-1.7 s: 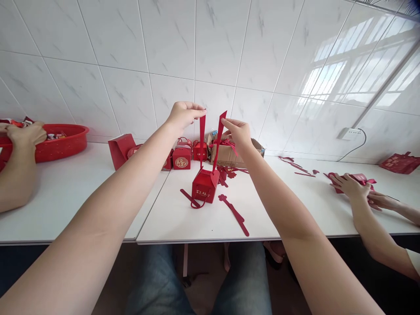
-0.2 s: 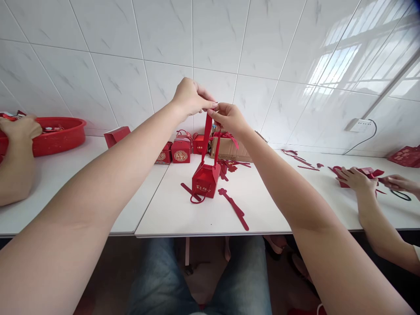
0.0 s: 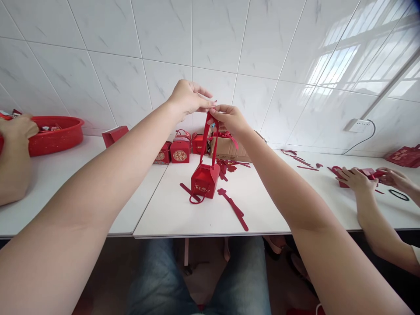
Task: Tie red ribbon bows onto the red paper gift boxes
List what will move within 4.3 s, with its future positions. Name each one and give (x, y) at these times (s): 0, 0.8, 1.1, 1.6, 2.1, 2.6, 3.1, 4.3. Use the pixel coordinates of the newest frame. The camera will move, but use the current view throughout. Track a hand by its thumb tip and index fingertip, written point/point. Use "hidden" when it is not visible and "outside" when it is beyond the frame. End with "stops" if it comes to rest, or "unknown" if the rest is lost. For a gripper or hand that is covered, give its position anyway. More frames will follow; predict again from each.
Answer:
red hexagonal paper gift box with cord handle: (205, 181) (211, 181) stops
red satin ribbon: (207, 133) (219, 138) (220, 138) (221, 136) (222, 138) (216, 164) (213, 169) (211, 168)
left hand: (218, 107)/(212, 99) (213, 118)/(213, 122) (222, 114)/(221, 119) (226, 116)/(223, 118) (219, 121)/(218, 121) (177, 148)/(174, 150) (170, 166)/(168, 166) (210, 172)/(206, 170)
right hand: (208, 108)/(209, 115) (223, 122)/(224, 121) (221, 118)/(216, 120) (221, 118)/(218, 121) (229, 122)/(224, 125) (261, 164)/(259, 166) (263, 172)/(262, 174) (217, 167)/(217, 167)

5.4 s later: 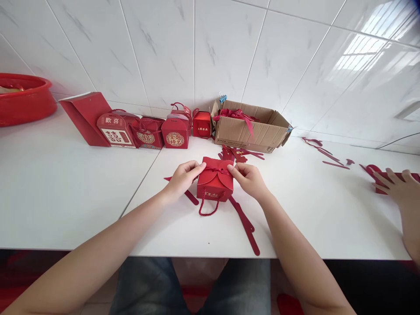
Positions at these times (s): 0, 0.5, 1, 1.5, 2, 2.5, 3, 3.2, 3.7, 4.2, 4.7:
red hexagonal paper gift box with cord handle: (215, 180) (217, 182) (215, 183) (217, 185) (222, 189) (223, 189) (221, 189) (220, 189) (218, 189) (217, 192) (215, 194)
red satin ribbon: (216, 170) (217, 172) (221, 173) (234, 168) (237, 170) (234, 169) (229, 174) (230, 178) (223, 169) (225, 166) (217, 172)
left hand: (207, 163)/(197, 176) (204, 164)/(193, 174) (203, 166)/(197, 173) (206, 173)/(196, 179) (236, 157)/(231, 158) (233, 157)/(229, 158) (217, 178)/(197, 182) (234, 165)/(224, 173) (222, 152)/(219, 155) (221, 165)/(214, 167) (218, 174)/(216, 172)
right hand: (228, 167)/(240, 180) (232, 169)/(245, 179) (244, 161)/(237, 190) (243, 171)/(232, 166) (235, 167)/(228, 164) (231, 168)/(230, 173) (225, 167)/(224, 172) (224, 174)/(220, 178) (220, 168)/(222, 181) (220, 170)/(229, 163) (220, 172)/(220, 174)

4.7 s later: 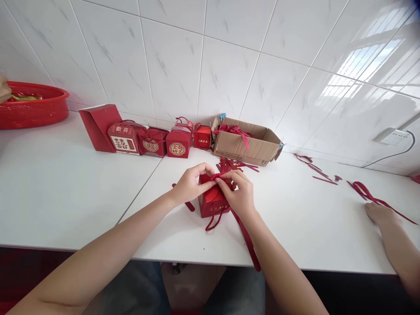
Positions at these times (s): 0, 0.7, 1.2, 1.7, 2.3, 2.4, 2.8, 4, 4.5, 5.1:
red hexagonal paper gift box with cord handle: (213, 199) (209, 199) (205, 200) stops
red satin ribbon: (216, 179) (217, 181) (215, 182) (213, 184) (212, 184) (211, 186) (210, 185) (211, 189) (214, 185) (214, 185)
left hand: (217, 180)/(215, 178) (216, 176)/(217, 174) (212, 184)/(213, 182) (209, 181)/(211, 181) (207, 183)/(212, 185) (206, 183)/(211, 187) (205, 181)/(211, 182) (212, 178)/(207, 188) (213, 182)/(206, 186) (213, 181)/(206, 184)
right hand: (218, 179)/(219, 181) (214, 180)/(212, 186) (214, 181)/(210, 187) (221, 192)/(219, 177) (224, 182)/(211, 182) (227, 182)/(210, 184) (228, 187)/(211, 180) (225, 189)/(212, 189) (226, 191)/(215, 182) (223, 187)/(218, 183)

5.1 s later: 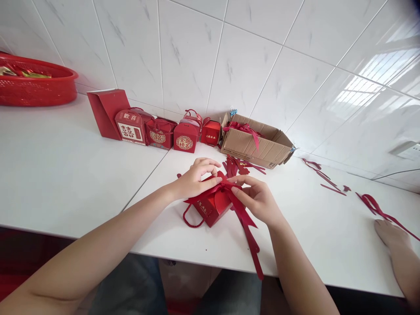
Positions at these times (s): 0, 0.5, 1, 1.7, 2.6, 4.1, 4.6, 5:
red satin ribbon: (223, 185) (222, 185) (220, 186) (225, 186) (221, 189) (218, 196) (226, 189) (228, 188)
left hand: (222, 180)/(214, 183) (222, 181)/(214, 183) (220, 180)/(212, 183) (223, 181)/(212, 187) (222, 182)/(209, 187) (220, 182)/(210, 187) (220, 186)/(208, 192) (218, 175)/(210, 189)
right hand: (233, 188)/(227, 183) (237, 190)/(224, 185) (238, 195)/(221, 188) (238, 183)/(234, 177) (229, 191)/(222, 192) (224, 200)/(219, 202) (243, 180)/(235, 174) (259, 167)/(247, 165)

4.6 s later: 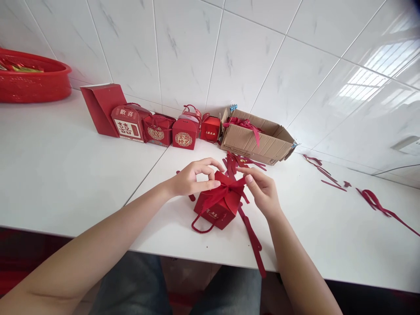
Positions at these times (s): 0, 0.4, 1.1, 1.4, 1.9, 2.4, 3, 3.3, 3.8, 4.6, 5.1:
red satin ribbon: (227, 186) (229, 186) (229, 184) (229, 185) (224, 190) (221, 192) (228, 189) (235, 193) (231, 192) (226, 188) (225, 188)
left hand: (220, 184)/(208, 189) (218, 172)/(211, 187) (216, 166)/(210, 184) (213, 178)/(208, 184) (218, 175)/(210, 183) (220, 174)/(209, 184) (226, 182)/(227, 179) (233, 192)/(230, 193) (230, 188)/(223, 192) (213, 162)/(214, 167) (221, 177)/(218, 179)
right hand: (244, 177)/(235, 171) (260, 164)/(248, 162) (251, 211)/(261, 222) (257, 172)/(245, 170) (232, 191)/(225, 189) (230, 193)/(223, 194) (248, 198)/(252, 209) (248, 213)/(254, 223) (236, 230)/(245, 236) (242, 189)/(237, 173) (240, 211)/(232, 169)

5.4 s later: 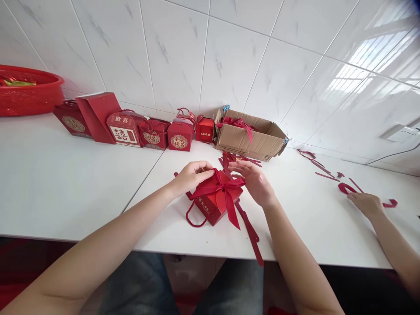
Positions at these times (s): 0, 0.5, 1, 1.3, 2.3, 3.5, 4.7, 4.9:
red hexagonal paper gift box with cord handle: (215, 199) (215, 199) (213, 200) (213, 200) (215, 198) (264, 161) (300, 176) (300, 176)
red satin ribbon: (221, 185) (221, 185) (218, 186) (218, 185) (218, 185) (272, 151) (306, 167) (306, 167)
left hand: (219, 172)/(216, 176) (218, 172)/(215, 175) (211, 170)/(194, 189) (209, 188)/(197, 200) (204, 192)/(196, 204) (196, 164)/(192, 162) (198, 140)/(179, 126) (196, 141)/(181, 131)
right hand: (259, 176)/(237, 163) (233, 180)/(222, 183) (229, 186)/(217, 187) (227, 188)/(216, 185) (226, 188)/(215, 184) (266, 166)/(283, 148) (250, 169)/(260, 155) (249, 169)/(258, 155)

